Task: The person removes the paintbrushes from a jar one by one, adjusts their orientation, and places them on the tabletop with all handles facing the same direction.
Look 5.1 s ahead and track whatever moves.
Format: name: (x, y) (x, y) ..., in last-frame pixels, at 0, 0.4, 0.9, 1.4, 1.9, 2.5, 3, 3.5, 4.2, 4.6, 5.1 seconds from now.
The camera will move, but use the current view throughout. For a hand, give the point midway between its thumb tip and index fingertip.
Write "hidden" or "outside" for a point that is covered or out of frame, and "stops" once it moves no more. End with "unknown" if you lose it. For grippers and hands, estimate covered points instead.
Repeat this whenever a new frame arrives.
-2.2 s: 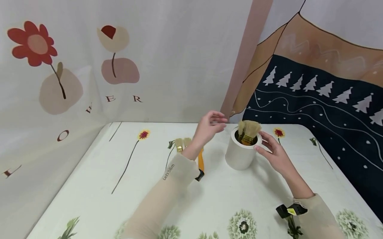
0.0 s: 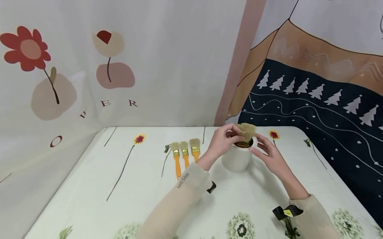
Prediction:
wide orange-handled paintbrush: (244, 142) (244, 139) (231, 120) (203, 120) (184, 123) (168, 130) (164, 140) (165, 147) (167, 154) stops
left hand: (238, 136) (238, 129) (217, 112) (189, 110) (170, 113) (155, 117) (152, 125) (153, 131) (155, 140) (157, 143) (157, 143)

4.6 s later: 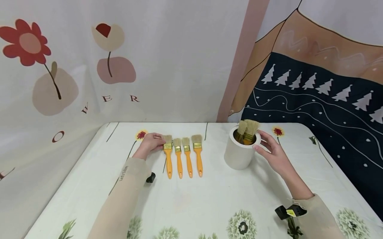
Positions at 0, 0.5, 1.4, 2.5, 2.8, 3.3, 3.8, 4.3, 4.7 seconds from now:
left hand: (158, 139) (158, 139) (156, 132) (187, 121) (201, 120) (222, 121) (232, 121) (237, 126) (238, 127)

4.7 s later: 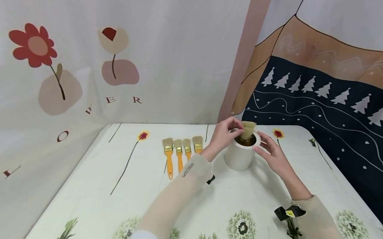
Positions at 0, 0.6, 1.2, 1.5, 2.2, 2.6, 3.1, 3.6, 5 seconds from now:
narrow orange-handled paintbrush: (241, 138) (237, 134) (236, 122) (231, 116) (204, 116) (188, 120) (172, 127) (161, 135) (157, 153)
left hand: (238, 128) (232, 118) (226, 104) (218, 97) (190, 96) (174, 102) (158, 109) (146, 117) (145, 138)

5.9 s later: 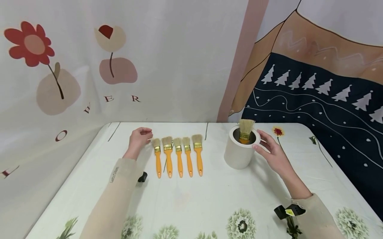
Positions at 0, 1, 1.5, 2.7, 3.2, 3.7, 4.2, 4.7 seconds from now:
wide orange-handled paintbrush: (244, 139) (244, 139) (244, 139) (243, 140) (245, 133) (237, 111) (188, 111) (147, 129)
left hand: (146, 133) (195, 115) (220, 118) (237, 124) (238, 113) (219, 92) (169, 89) (130, 108)

